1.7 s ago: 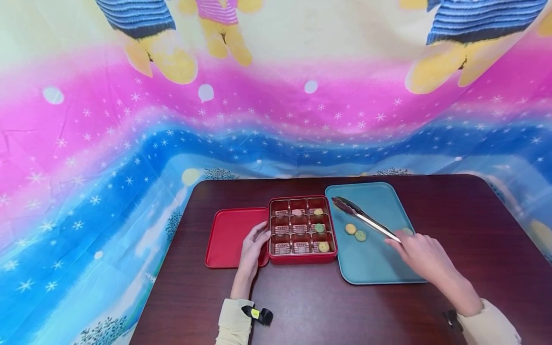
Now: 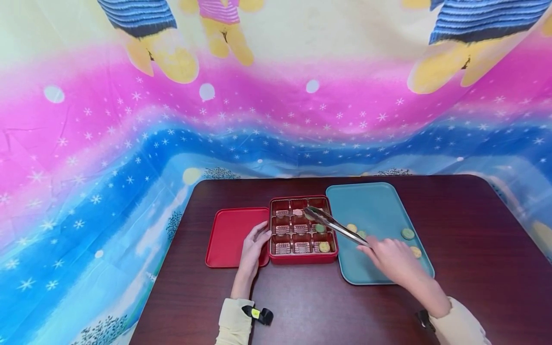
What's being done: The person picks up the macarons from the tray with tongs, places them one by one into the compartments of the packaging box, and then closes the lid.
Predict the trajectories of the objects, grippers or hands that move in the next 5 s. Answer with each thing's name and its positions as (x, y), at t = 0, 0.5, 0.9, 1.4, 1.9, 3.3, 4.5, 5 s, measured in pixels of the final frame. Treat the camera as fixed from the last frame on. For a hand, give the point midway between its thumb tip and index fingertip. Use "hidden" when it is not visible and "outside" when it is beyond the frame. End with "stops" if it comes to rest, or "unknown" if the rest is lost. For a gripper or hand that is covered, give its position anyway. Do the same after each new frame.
metal tongs: (342, 229) (336, 232) (335, 234) (333, 235) (339, 226) (378, 231) (380, 240) (379, 241)
green macaron: (310, 214) (307, 217) (305, 219) (304, 221) (300, 229) stops
right hand: (369, 252) (364, 255) (361, 257) (359, 258) (360, 248) (398, 255) (404, 266) (403, 266)

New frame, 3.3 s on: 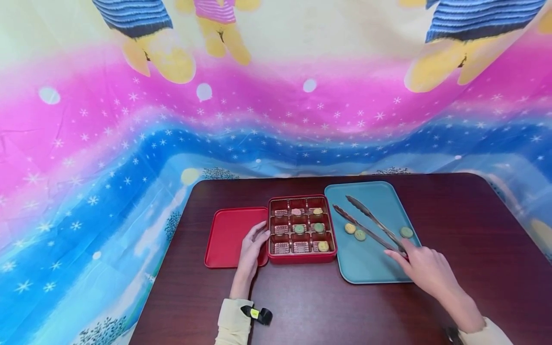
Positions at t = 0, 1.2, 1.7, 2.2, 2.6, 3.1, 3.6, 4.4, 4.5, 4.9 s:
metal tongs: (376, 230) (379, 239) (377, 240) (382, 243) (383, 245) (385, 248) (386, 248) (386, 241) (385, 239) (382, 236)
yellow macaron: (349, 228) (349, 228) (349, 228) (349, 228) (349, 228) (352, 227) (354, 225) (353, 219) (352, 216) (347, 212)
right hand: (397, 253) (403, 265) (402, 265) (406, 270) (409, 273) (411, 275) (413, 275) (411, 269) (410, 266) (406, 263)

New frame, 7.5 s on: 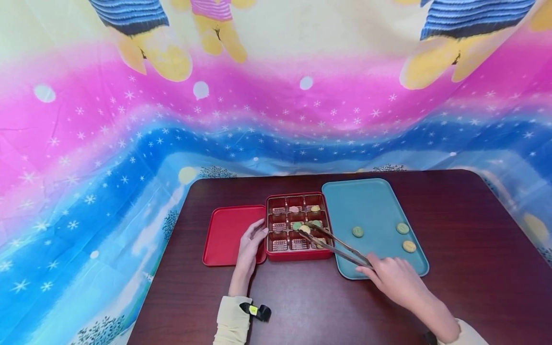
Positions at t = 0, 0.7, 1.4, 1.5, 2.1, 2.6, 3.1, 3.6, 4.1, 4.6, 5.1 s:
metal tongs: (340, 247) (337, 251) (343, 244) (347, 242) (365, 238) (375, 237) (380, 238) (384, 241) (392, 246) (405, 250) (419, 259)
yellow macaron: (304, 230) (302, 234) (301, 244) stops
right hand: (369, 273) (366, 274) (371, 268) (375, 266) (389, 264) (398, 263) (402, 263) (406, 264) (415, 271) (430, 277) (445, 288)

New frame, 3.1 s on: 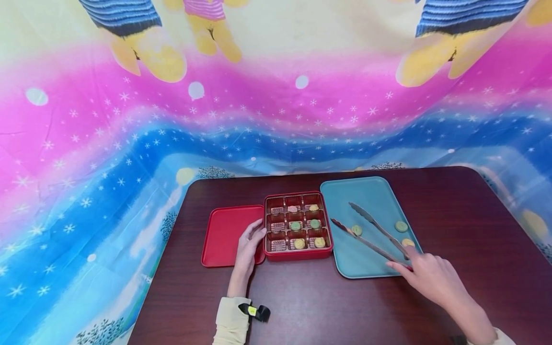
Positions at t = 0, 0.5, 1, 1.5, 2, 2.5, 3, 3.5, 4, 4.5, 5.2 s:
metal tongs: (378, 237) (382, 240) (390, 244) (403, 248) (417, 257) (427, 265) (427, 265) (428, 266) (430, 271) (434, 274) (433, 270)
right hand: (401, 261) (405, 263) (414, 269) (429, 276) (443, 286) (452, 297) (450, 296) (452, 297) (452, 302) (457, 304) (458, 303)

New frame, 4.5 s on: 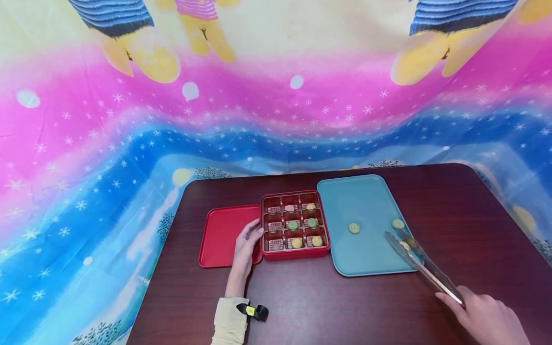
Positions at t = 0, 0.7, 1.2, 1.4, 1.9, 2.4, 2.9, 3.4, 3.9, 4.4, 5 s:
metal tongs: (430, 271) (429, 267) (427, 263) (425, 262) (419, 263) (407, 259) (419, 266) (419, 266) (419, 263) (417, 258) (389, 253)
yellow macaron: (404, 246) (407, 248) (404, 246) (403, 246) (392, 249) (392, 249) (392, 249) (399, 247) (397, 246) (394, 246) (382, 248)
right hand: (452, 300) (453, 299) (452, 294) (450, 293) (444, 294) (432, 291) (442, 297) (443, 297) (445, 294) (442, 288) (415, 283)

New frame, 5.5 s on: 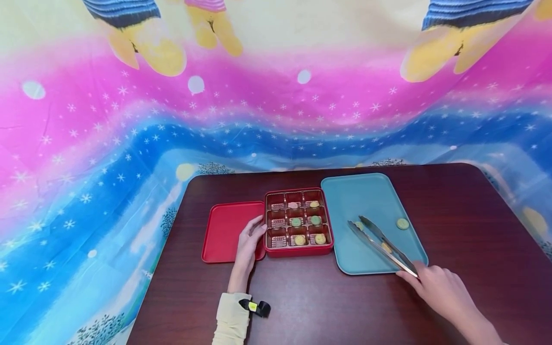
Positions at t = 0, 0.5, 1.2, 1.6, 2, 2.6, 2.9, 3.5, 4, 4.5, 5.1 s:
metal tongs: (388, 250) (389, 247) (382, 236) (372, 236) (352, 239) (331, 245) (323, 248) (316, 250) stops
green macaron: (359, 226) (361, 221) (354, 212) (342, 211) (320, 214) (300, 223) (293, 229) (285, 232) (284, 234) (283, 235) (278, 242)
right hand: (414, 279) (414, 276) (406, 266) (396, 265) (375, 266) (359, 273) (351, 275) (344, 276) stops

